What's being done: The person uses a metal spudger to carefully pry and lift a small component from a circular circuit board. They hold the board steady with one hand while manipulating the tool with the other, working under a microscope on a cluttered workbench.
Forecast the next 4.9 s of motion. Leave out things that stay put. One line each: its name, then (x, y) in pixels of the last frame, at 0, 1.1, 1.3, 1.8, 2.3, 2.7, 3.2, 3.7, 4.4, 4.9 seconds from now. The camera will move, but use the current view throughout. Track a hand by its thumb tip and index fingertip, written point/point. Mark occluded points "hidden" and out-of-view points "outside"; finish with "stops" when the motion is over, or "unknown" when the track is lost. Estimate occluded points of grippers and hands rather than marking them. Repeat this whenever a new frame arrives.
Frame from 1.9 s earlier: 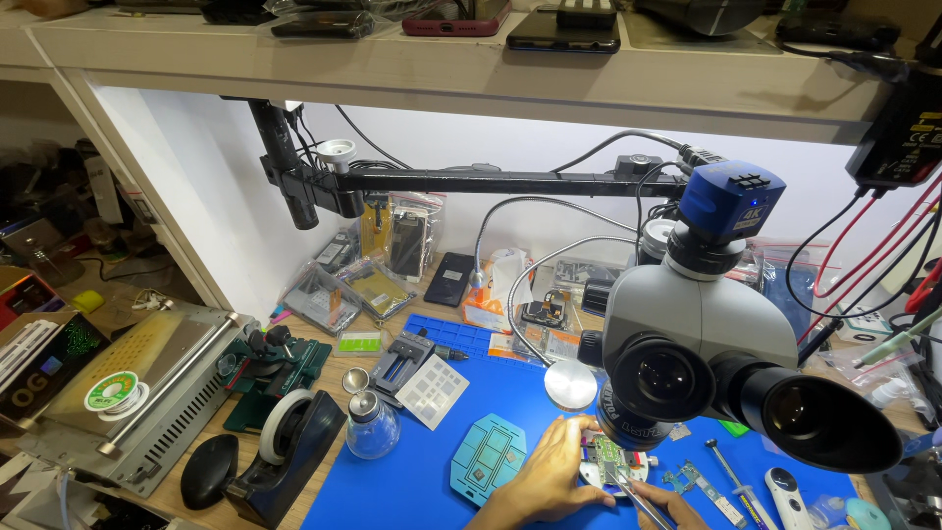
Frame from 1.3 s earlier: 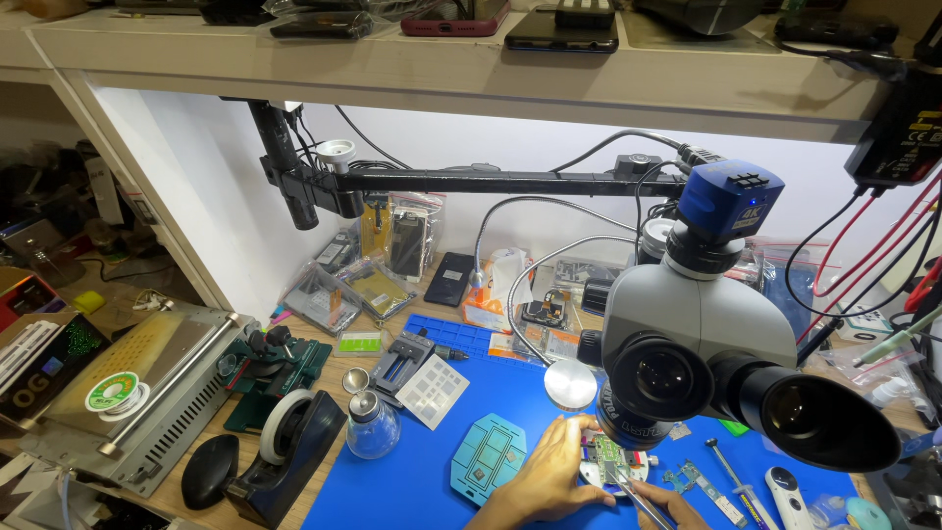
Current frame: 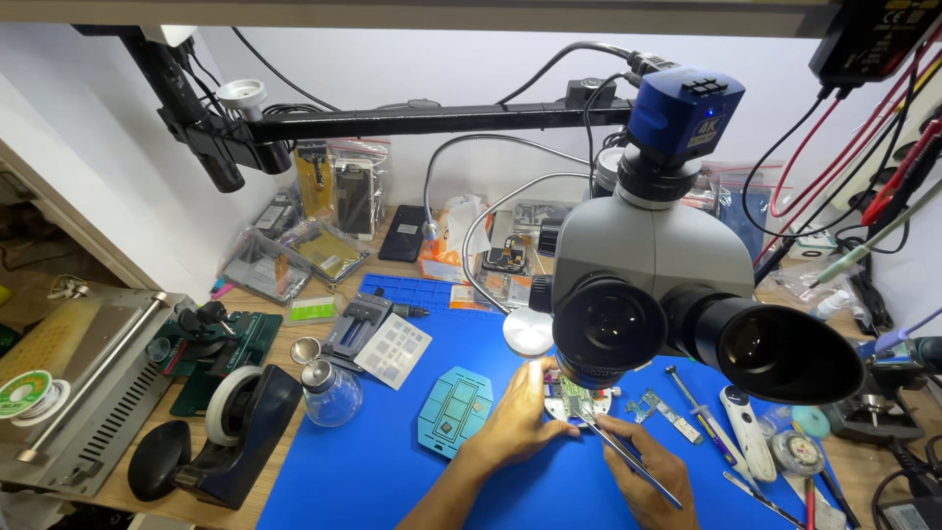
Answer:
metal spudger: (631, 461) (609, 434) stops

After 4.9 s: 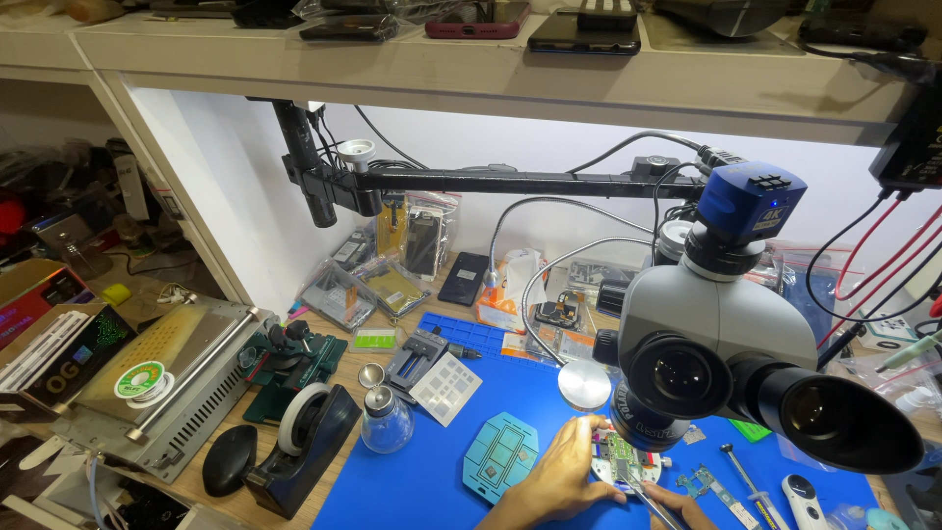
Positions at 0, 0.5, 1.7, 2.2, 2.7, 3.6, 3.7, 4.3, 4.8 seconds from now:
metal spudger: (655, 506) hidden (669, 492) (668, 491) (666, 492) (662, 494) (664, 496) (670, 497) (672, 496)

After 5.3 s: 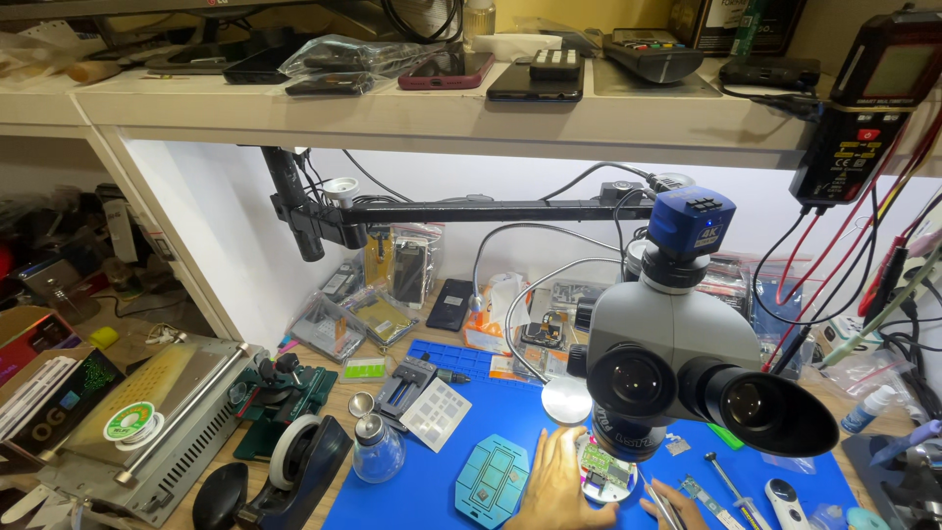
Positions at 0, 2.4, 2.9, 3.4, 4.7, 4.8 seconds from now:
metal spudger: (667, 511) hidden hidden (652, 507) (648, 514) (648, 514)

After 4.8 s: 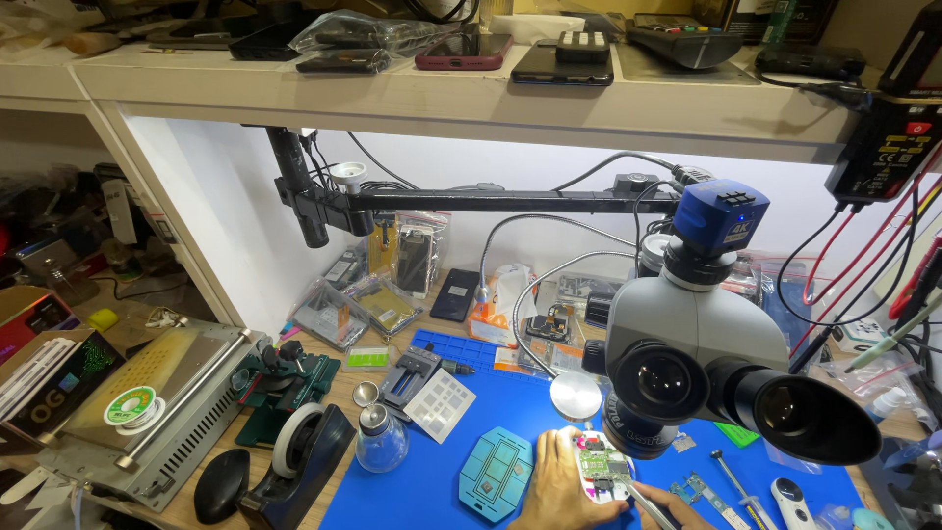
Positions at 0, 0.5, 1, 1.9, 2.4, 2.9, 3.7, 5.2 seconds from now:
metal spudger: (651, 509) (649, 510) (652, 511) outside stops

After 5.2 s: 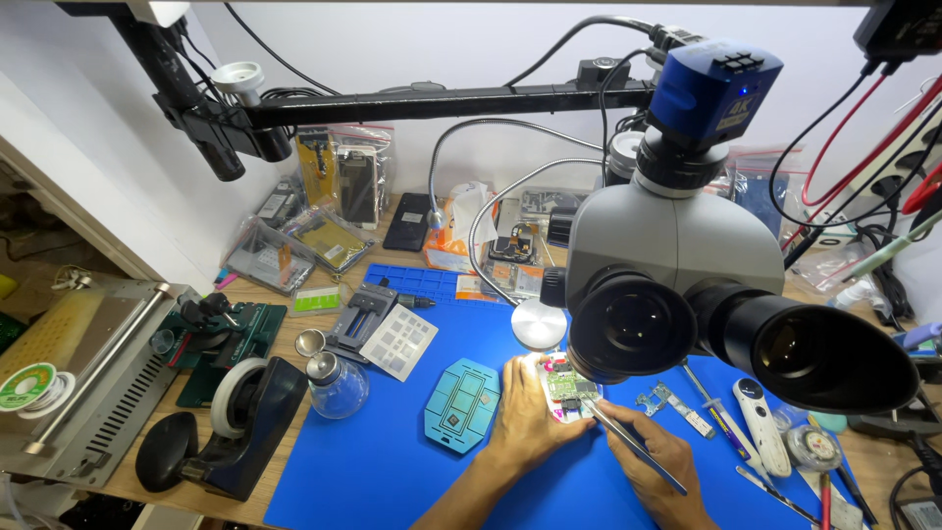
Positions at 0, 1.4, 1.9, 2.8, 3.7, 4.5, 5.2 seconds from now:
round white holder with green circuit board: (570, 387) (567, 386) (567, 387) (567, 387) (570, 389) (575, 415) (580, 427)
metal spudger: (637, 448) (620, 431) (620, 431) (618, 430) (657, 444) (635, 439) (656, 440)
left hand: (592, 423)/(546, 357) (588, 422)/(545, 357) (588, 422)/(545, 359) (588, 422)/(545, 359) (587, 432)/(553, 356) (595, 475)/(553, 402) (576, 474)/(542, 405)
right hand: (608, 436)/(601, 405) (606, 428)/(597, 404) (604, 427)/(596, 405) (604, 428)/(595, 405) (633, 417)/(627, 388) (604, 431)/(620, 384) (627, 416)/(617, 387)

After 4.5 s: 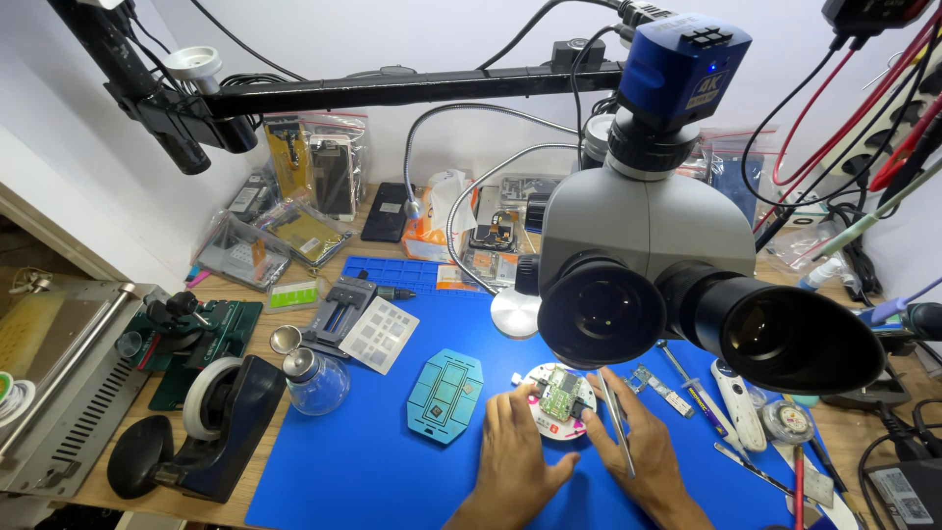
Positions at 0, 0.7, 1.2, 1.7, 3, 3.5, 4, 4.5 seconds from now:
metal spudger: (617, 423) (637, 423) (639, 440) (634, 452) stops
left hand: (579, 459)/(536, 389) (560, 459)/(525, 392) (571, 464)/(538, 360) (571, 467)/(546, 368) stops
right hand: (587, 416)/(602, 368) (609, 400)/(599, 372) (604, 423)/(601, 399) (597, 441)/(601, 422) stops

